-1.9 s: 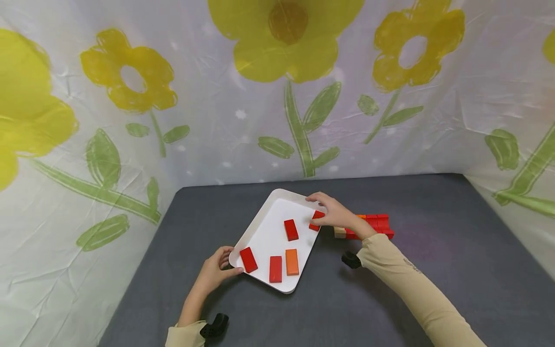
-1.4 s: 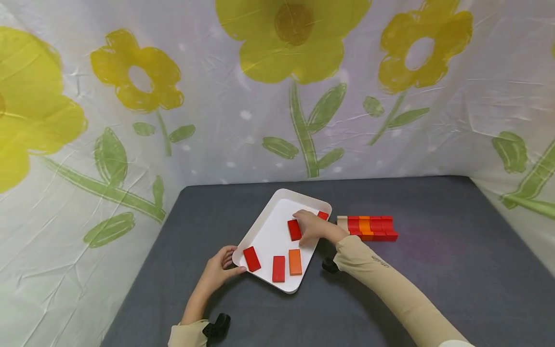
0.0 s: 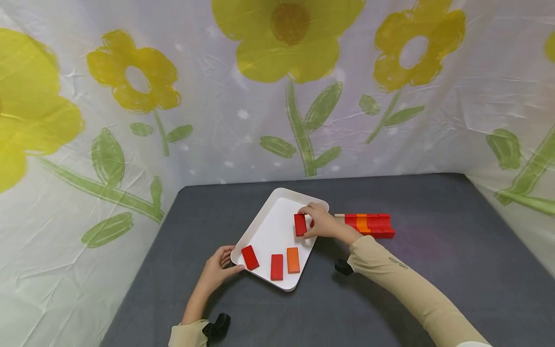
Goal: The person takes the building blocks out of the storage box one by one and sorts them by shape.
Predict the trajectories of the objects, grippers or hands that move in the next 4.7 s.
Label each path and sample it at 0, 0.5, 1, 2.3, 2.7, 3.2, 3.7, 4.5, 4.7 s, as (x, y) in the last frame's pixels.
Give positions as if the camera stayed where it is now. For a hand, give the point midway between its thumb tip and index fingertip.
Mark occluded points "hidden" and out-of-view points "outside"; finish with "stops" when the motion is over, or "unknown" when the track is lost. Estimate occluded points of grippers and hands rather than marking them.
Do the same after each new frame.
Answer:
red rectangular block: (300, 225) (317, 225) (339, 238) (351, 268) stops
right hand: (296, 225) (313, 226) (333, 239) (342, 269) (341, 265) (315, 245) (285, 256) stops

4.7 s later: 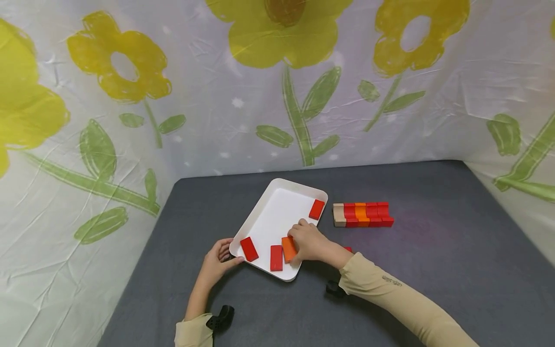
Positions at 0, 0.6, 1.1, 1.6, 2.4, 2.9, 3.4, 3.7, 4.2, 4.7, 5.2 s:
orange rectangular block: (289, 249) (289, 245) (318, 247) (355, 251) (363, 258) stops
right hand: (284, 250) (286, 246) (314, 247) (348, 251) (355, 259) (355, 259) (347, 250) (332, 240) (299, 229) (272, 249) (274, 257)

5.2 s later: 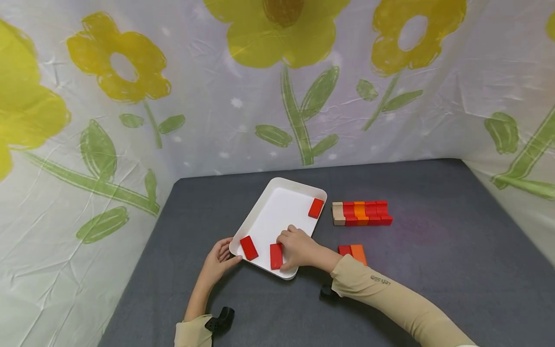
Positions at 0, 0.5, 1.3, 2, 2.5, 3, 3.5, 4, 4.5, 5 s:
pinkish-red rectangular block: (276, 256) (276, 252) (297, 243) (346, 246) (374, 255) (377, 258) (376, 258) (377, 264) stops
right hand: (274, 256) (273, 253) (295, 243) (341, 247) (367, 254) (369, 258) (368, 258) (363, 253) (336, 221) (310, 207)

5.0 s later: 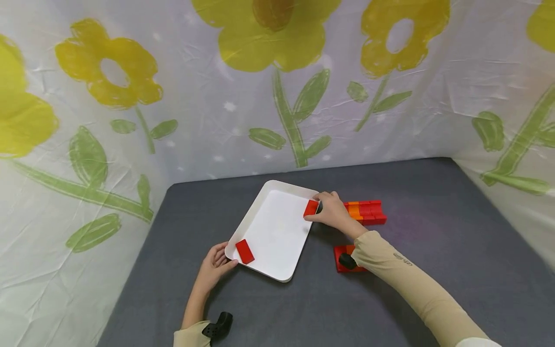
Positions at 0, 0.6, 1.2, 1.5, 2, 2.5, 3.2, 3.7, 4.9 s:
bright red rectangular block: (311, 207) (307, 212) (308, 212) (306, 210) (307, 209) (326, 213) (359, 229) (381, 243) (382, 256)
right hand: (304, 208) (304, 213) (305, 215) (303, 212) (303, 210) (322, 214) (354, 229) (375, 243) (376, 255)

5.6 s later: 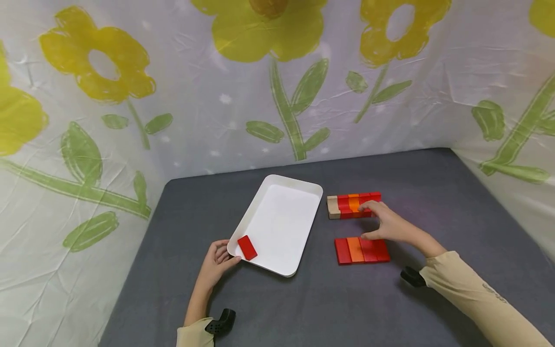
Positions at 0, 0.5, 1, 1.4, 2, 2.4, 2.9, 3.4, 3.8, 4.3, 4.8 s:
red rectangular block: (247, 248) (247, 248) (247, 248) (247, 248) (249, 250) (251, 249) (260, 237) (274, 230) (286, 228) (316, 222) (358, 227)
right hand: (353, 223) (308, 212) (260, 224) (247, 240) (247, 248) (249, 248) (257, 237) (272, 229) (284, 226) (313, 223) (355, 229)

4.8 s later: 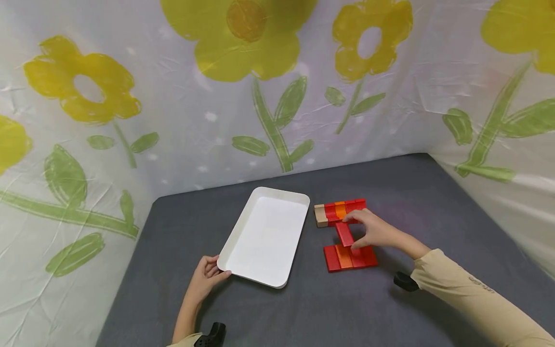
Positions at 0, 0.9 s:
red rectangular block: (344, 233) (379, 249)
right hand: (342, 235) (376, 248)

